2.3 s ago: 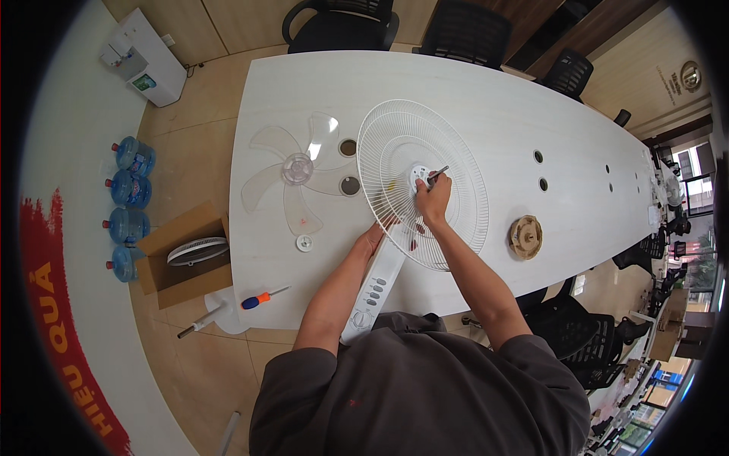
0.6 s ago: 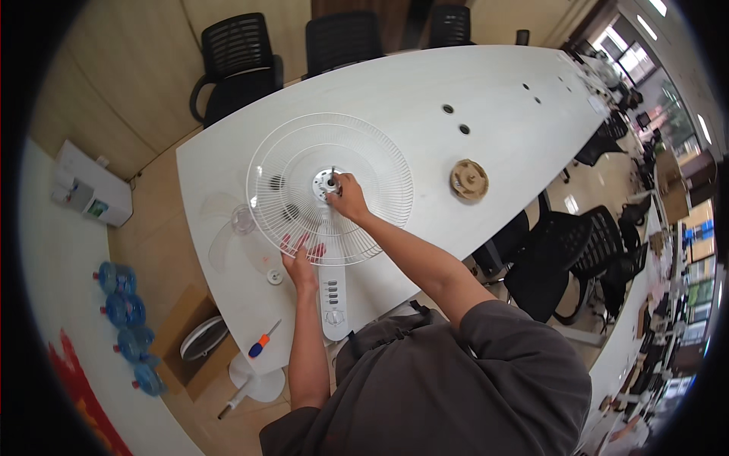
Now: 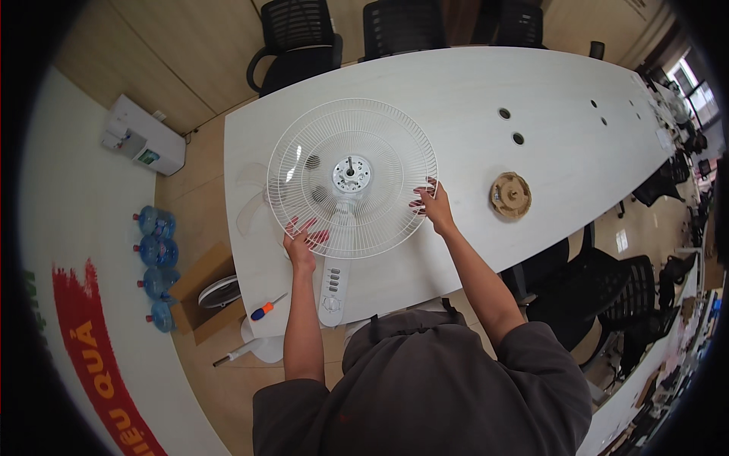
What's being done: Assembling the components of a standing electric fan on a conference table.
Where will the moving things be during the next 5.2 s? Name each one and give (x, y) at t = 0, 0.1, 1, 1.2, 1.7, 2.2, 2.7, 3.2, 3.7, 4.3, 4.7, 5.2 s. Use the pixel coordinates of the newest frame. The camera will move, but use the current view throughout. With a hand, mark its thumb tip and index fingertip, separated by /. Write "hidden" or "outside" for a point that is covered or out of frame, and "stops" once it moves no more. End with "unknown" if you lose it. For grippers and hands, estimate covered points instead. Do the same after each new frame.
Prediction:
white wire fan guard: (352, 176) (349, 177) (352, 165) (352, 153) (350, 153) (355, 155) (353, 158) stops
white fan body with motor and control column: (339, 244) (339, 244) (341, 233) (345, 223) stops
left hand: (303, 229)/(297, 217) (299, 229)/(295, 218) (359, 253)/(334, 228) (362, 240)/(334, 216) (317, 221)/(310, 207) (328, 221)/(325, 215) (328, 224)/(323, 216) (329, 222)/(327, 216) (325, 216)/(326, 213) (344, 227)/(343, 221) (346, 236)/(343, 226) (345, 236)/(349, 228)
right hand: (420, 189)/(425, 182) (418, 190)/(420, 177) (425, 173)/(428, 162) (424, 158)/(426, 147) (425, 161)/(428, 151) (427, 167)/(431, 158) (426, 166)/(434, 153) (360, 165)/(360, 145) (364, 164)/(358, 146) (371, 169)/(363, 153) stops

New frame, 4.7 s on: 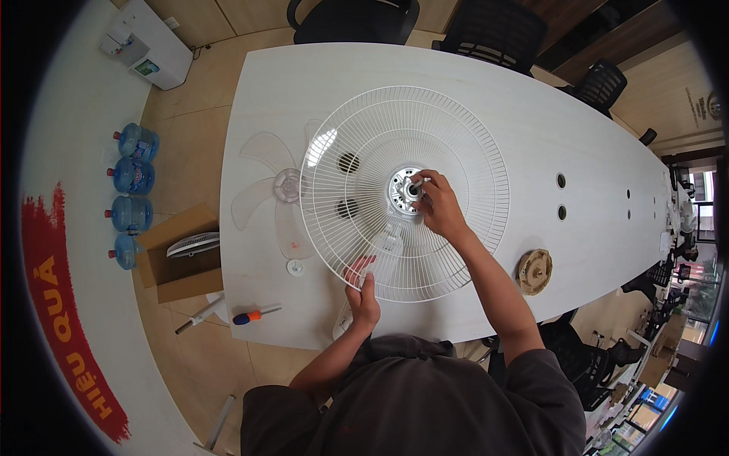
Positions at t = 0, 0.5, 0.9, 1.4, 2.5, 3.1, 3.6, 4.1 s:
left hand: (370, 277)/(368, 261) (369, 279)/(374, 264) (337, 268)/(354, 260) (329, 267)/(345, 259) (315, 271)/(334, 261) (342, 287)/(352, 274) (362, 293)/(366, 275) (396, 230)/(376, 189)
right hand: (419, 206)/(418, 191) (418, 208)/(414, 186) (412, 211)/(414, 184) (501, 195)/(514, 183) (506, 213)/(507, 199) (506, 187)/(505, 173) (507, 190)/(506, 176) (507, 193)/(506, 181)

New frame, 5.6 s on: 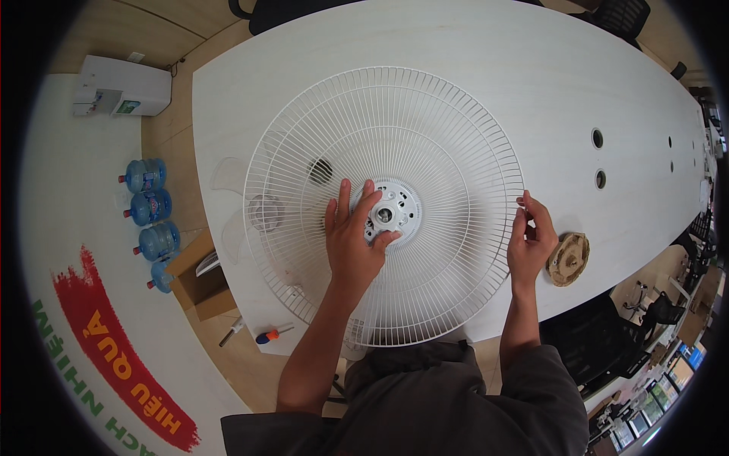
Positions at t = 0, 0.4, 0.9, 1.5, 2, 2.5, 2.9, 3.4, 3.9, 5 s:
orange and blue screwdriver: (273, 334) (273, 334) (273, 334) (273, 334) (273, 334) (273, 334) (273, 334) (273, 334) (273, 334) (393, 356)
left hand: (394, 235)/(379, 197) (397, 235)/(379, 199) (403, 230)/(384, 192) (402, 230)/(383, 192) (385, 223)/(365, 188) (376, 211)/(363, 177) (385, 214)/(365, 180) (408, 208)/(387, 176) (411, 207)/(390, 179) (397, 208)/(376, 178)
right hand: (524, 212)/(525, 195) (525, 198)/(523, 180) (529, 192)/(528, 174) (529, 191)/(529, 174) (515, 194)/(518, 180) (557, 263)/(558, 257) (551, 256)/(552, 247) (548, 259)/(549, 253) (310, 342)/(302, 335) (424, 345)/(416, 345)

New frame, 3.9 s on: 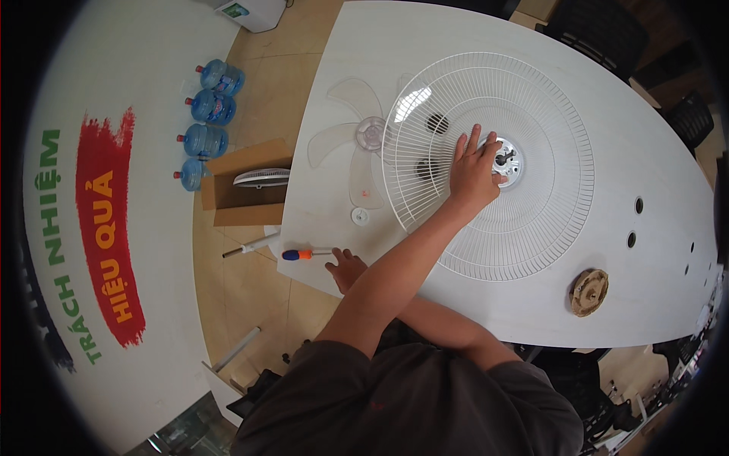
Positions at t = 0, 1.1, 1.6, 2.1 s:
white wire fan guard: (492, 164) (487, 162) (489, 163) (475, 158)
orange and blue screwdriver: (305, 254) (425, 311) (512, 279) (510, 272)
left hand: (503, 178)/(498, 148) (490, 175)/(486, 144) (486, 178)/(484, 144) (466, 167)/(468, 134)
right hand: (337, 279)/(331, 270) (457, 314)/(449, 311) (535, 289)/(532, 286) (580, 296)/(584, 292)

